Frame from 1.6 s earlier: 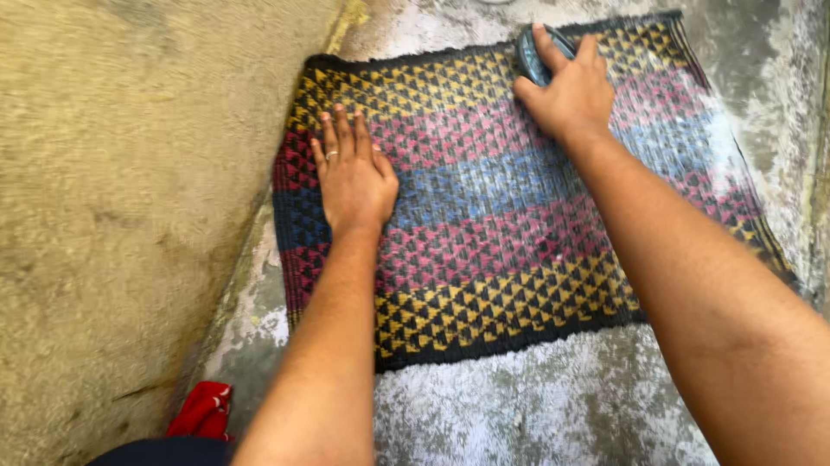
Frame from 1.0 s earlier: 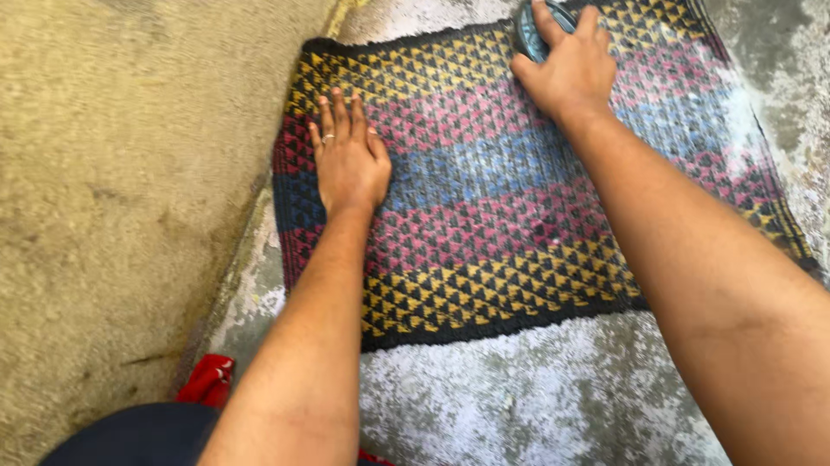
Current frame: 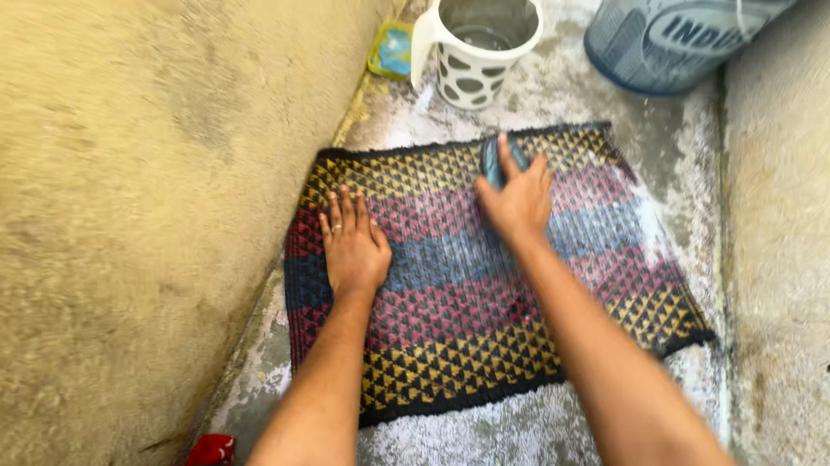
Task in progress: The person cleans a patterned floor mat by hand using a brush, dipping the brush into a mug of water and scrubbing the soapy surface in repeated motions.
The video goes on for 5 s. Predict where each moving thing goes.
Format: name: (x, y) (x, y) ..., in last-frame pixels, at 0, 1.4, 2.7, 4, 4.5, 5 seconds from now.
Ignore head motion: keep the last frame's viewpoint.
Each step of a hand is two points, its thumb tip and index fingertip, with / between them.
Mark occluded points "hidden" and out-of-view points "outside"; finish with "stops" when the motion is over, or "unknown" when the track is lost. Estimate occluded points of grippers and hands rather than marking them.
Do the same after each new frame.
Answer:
blue-green scrub brush: (499, 160) (446, 193) (565, 261) (475, 270) (627, 276) (427, 218)
left hand: (371, 223)/(355, 191) (381, 219)/(369, 186) (373, 230)/(362, 198) (377, 231)/(367, 200) (388, 234)/(370, 202) (364, 229)/(362, 207)
right hand: (472, 183)/(495, 138) (430, 218)/(445, 166) (543, 251)/(573, 206) (469, 293)/(476, 232) (614, 268)/(641, 228) (415, 244)/(437, 192)

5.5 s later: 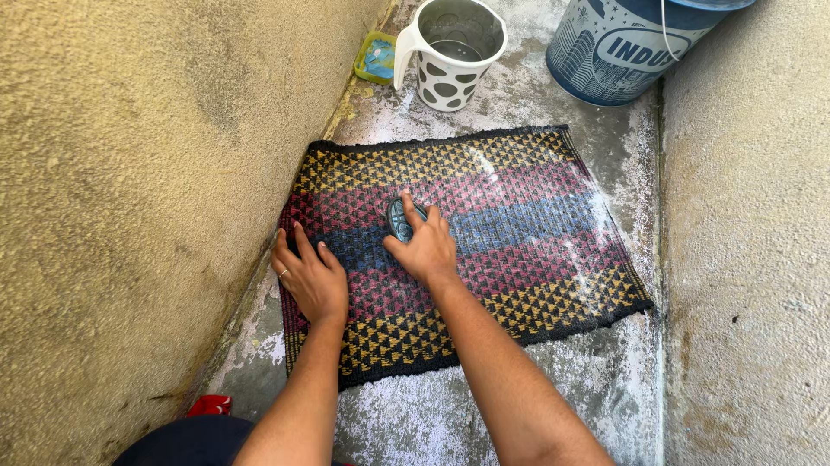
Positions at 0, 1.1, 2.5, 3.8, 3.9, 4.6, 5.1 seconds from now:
blue-green scrub brush: (403, 219) (326, 252) (331, 270) (337, 276) (336, 286) (342, 327) (341, 331)
striped patterned floor mat: (456, 242) (469, 218) (472, 225) stops
left hand: (320, 245)/(299, 225) (354, 205)/(368, 173) (373, 229)/(368, 171) (366, 232)/(364, 172) stops
right hand: (389, 244)/(407, 194) (338, 285)/(308, 236) (332, 295)/(322, 253) (349, 306)/(319, 262) (354, 316)/(317, 277) (364, 348)/(317, 313) (364, 355)/(316, 322)

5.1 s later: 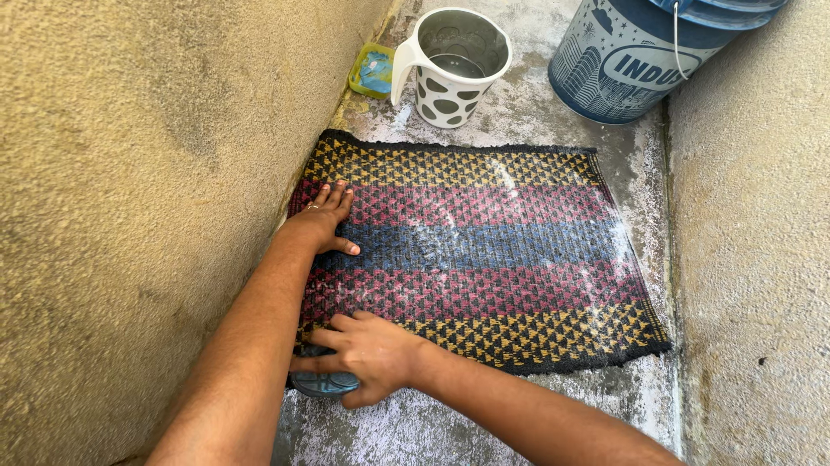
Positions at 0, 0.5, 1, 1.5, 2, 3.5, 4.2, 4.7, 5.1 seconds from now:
blue-green scrub brush: (324, 374) (337, 389) (395, 288) (445, 221) (381, 310) (458, 284) (386, 285) (560, 278) (389, 251)
left hand: (353, 258)/(350, 192) (353, 259)/(350, 192) (352, 259)/(350, 191) (352, 256)/(351, 189) (356, 246)/(345, 201) (333, 239)/(329, 210) (335, 238)/(331, 210) (335, 239)/(333, 211) (339, 247)/(335, 219)
right hand: (350, 400)/(296, 364) (365, 414)/(303, 376) (406, 321)/(371, 269) (442, 255)/(441, 190) (385, 344)/(379, 277) (448, 270)/(468, 242) (372, 283)/(396, 237) (541, 254)/(579, 232) (368, 239)/(394, 198)

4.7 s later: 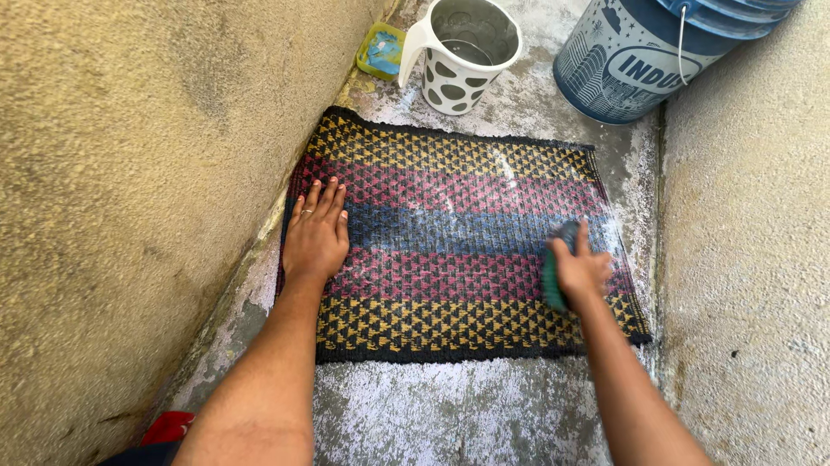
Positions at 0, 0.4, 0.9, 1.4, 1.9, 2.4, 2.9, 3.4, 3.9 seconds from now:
blue-green scrub brush: (559, 265) (394, 229) (385, 203) (392, 203) (394, 203) (451, 226) (406, 216) (503, 241) (386, 227)
right hand: (542, 241)/(580, 221) (375, 217)/(401, 179) (364, 205)/(393, 166) (371, 209)/(399, 170) (373, 211)/(400, 171) (440, 210)/(470, 182) (398, 207)/(428, 170) (494, 227)/(523, 200) (379, 238)/(399, 189)

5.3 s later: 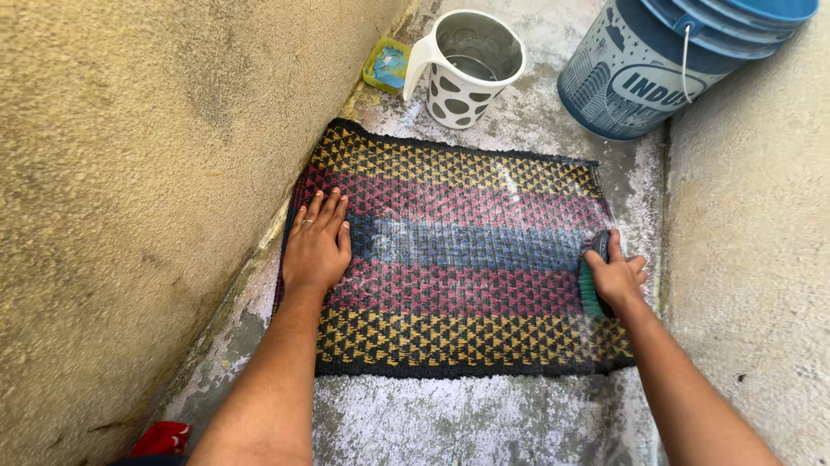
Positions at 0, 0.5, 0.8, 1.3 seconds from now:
blue-green scrub brush: (597, 272) (574, 323) (618, 295) (583, 295)
right hand: (577, 255)/(613, 226) (556, 322)/(568, 265) (596, 289)/(617, 239) (571, 284)/(591, 242)

